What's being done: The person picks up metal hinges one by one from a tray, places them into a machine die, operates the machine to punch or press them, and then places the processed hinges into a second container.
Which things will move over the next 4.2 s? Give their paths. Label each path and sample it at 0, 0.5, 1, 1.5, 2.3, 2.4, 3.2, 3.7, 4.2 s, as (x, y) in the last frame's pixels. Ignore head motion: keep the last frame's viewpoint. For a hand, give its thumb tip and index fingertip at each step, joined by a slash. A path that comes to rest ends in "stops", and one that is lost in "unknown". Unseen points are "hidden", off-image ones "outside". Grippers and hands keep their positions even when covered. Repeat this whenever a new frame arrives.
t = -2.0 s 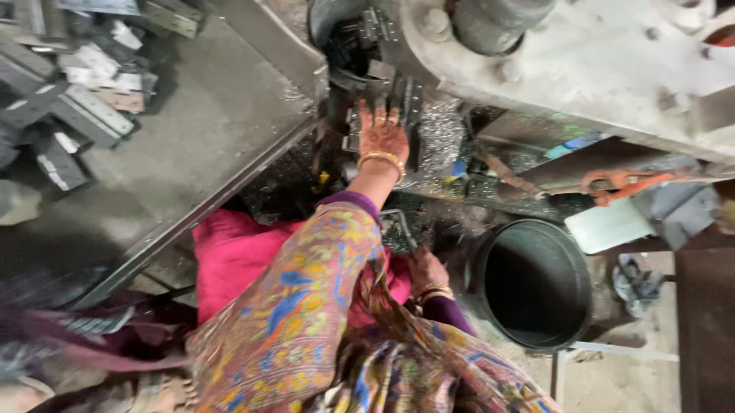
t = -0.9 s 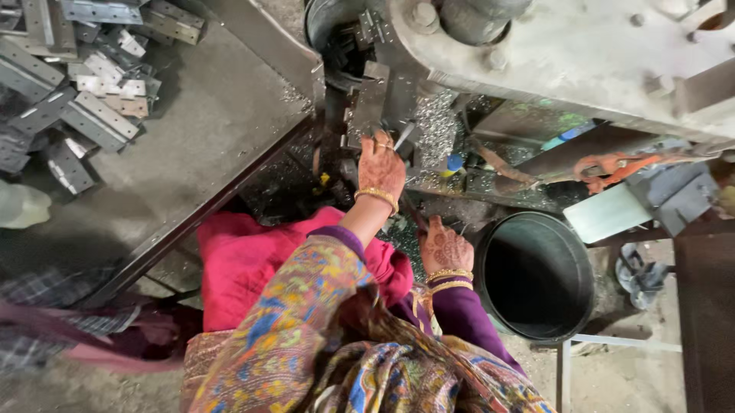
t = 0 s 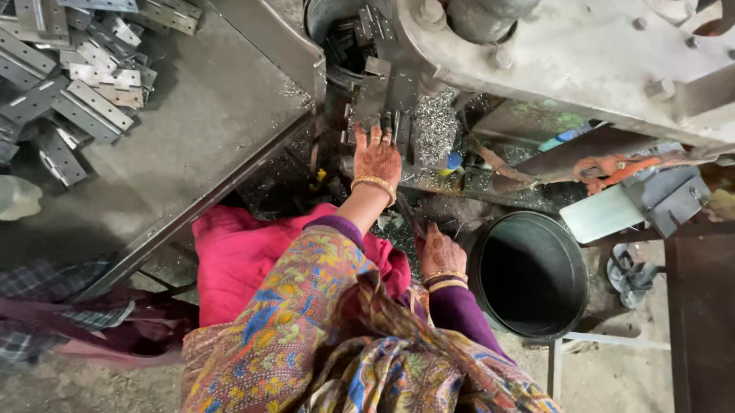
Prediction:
bent metal machine lever: (410, 216) (396, 234) (408, 235) (407, 232) (401, 205) (400, 203) (404, 205) (412, 214) (398, 225)
steel hinge: (392, 125) (384, 122) (398, 117) (397, 109) hidden hidden hidden hidden hidden
steel hinge: hidden hidden hidden hidden hidden (179, 156) (343, 144) (392, 137) (382, 130)
left hand: (388, 160)/(385, 145) (382, 151)/(382, 132) (388, 145)/(388, 130) (395, 146)/(395, 135) (170, 157)/(154, 152) (187, 163)/(171, 163) (319, 148)/(314, 130) (390, 168)/(383, 163) (378, 168)/(376, 152)
right hand: (415, 247)/(424, 244) (405, 256)/(416, 249) (406, 258)/(418, 244) (411, 257)/(421, 245) (422, 214)/(437, 207) (420, 216)/(435, 206) (413, 222)/(431, 207) (418, 236)/(432, 228) (402, 250)/(414, 248)

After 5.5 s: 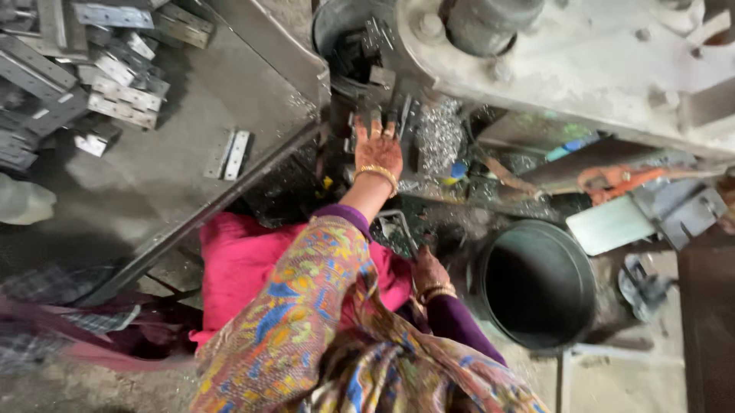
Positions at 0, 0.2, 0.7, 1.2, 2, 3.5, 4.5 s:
bent metal machine lever: (409, 235) (412, 218) (412, 214) (417, 215) (409, 219) (414, 212) (416, 215)
steel hinge: (402, 116) (403, 99) (403, 154) (401, 136) (399, 122) hidden hidden
steel hinge: (229, 155) (229, 155) (229, 155) (229, 155) (229, 155) (211, 138) (394, 155)
left hand: (391, 142)/(391, 126) (394, 135)/(393, 119) (394, 184)/(393, 164) (401, 156)/(397, 145) (392, 153)/(390, 143) (254, 142)/(248, 136) (398, 170)/(393, 162)
right hand: (408, 256)/(419, 247) (418, 258)/(429, 248) (420, 240)/(435, 228) (423, 236)/(435, 222) (415, 252)/(426, 250) (423, 236)/(438, 220) (426, 236)/(437, 216)

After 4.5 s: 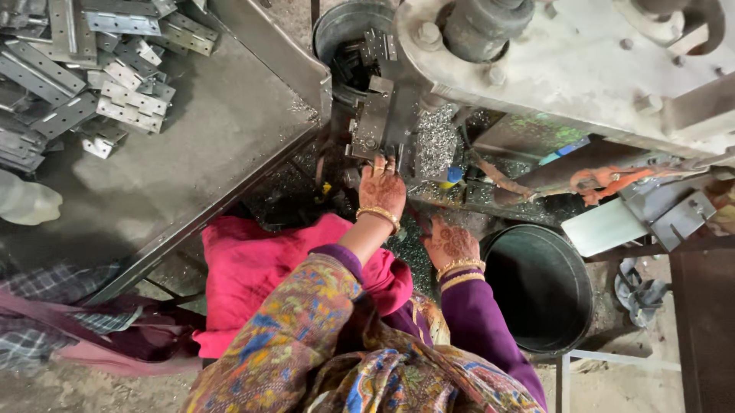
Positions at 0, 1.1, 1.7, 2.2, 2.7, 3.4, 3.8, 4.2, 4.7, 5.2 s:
bent metal machine lever: (417, 218) (403, 236) (409, 241) (410, 225) (422, 228) (412, 228) (408, 235) (408, 228) (406, 233) (413, 222)
steel hinge: (396, 158) (394, 128) (400, 128) (403, 124) (407, 142) (403, 139) (397, 140) (399, 124) (405, 110) hidden
left hand: (399, 175)/(394, 168) (390, 162)/(388, 152) (392, 155)/(391, 146) (399, 169)/(392, 148) (414, 164)/(406, 162) (392, 171)/(389, 165) (391, 165)/(386, 162) (388, 159)/(385, 156) (398, 144)/(395, 134) (358, 151)/(358, 130)
right hand: (426, 238)/(436, 219) (408, 260)/(420, 255) (411, 264)/(423, 254) (416, 256)/(431, 240) (421, 239)/(434, 224) (417, 248)/(430, 242) (412, 253)/(424, 248) (411, 261)/(422, 251) (414, 263)/(425, 249) (430, 245)/(444, 232)

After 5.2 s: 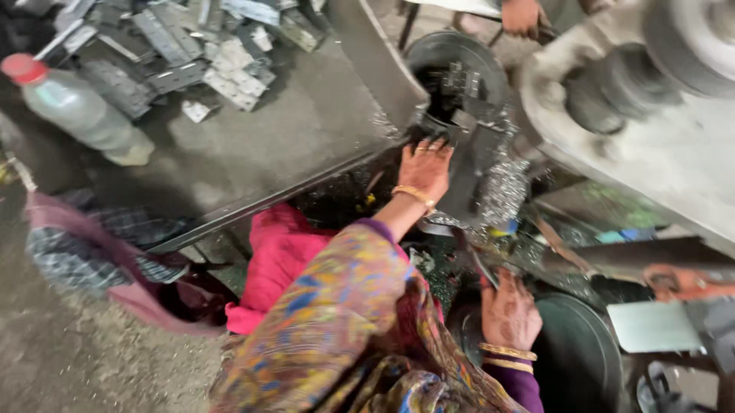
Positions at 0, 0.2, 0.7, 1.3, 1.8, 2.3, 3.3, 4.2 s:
bent metal machine lever: (471, 254) (480, 251) (478, 246) (481, 262) (462, 265) (453, 266) (447, 258) (470, 267)
steel hinge: hidden hidden (266, 116) (478, 182) (482, 173) (472, 172) (492, 134) (497, 166)
left hand: (439, 166)/(445, 145) (331, 126)/(320, 107) (272, 129)/(266, 114) (481, 194)/(480, 186) (473, 194)/(469, 186) (460, 191)/(459, 181) (480, 161)/(479, 148) (484, 204)/(477, 196)
right hand: (484, 282)/(501, 274) (498, 269)/(512, 270) (501, 258)/(510, 260) (487, 284)/(505, 275) (454, 288)/(466, 290) (453, 290)/(466, 290) (449, 288)/(462, 280) (466, 293)/(487, 279)

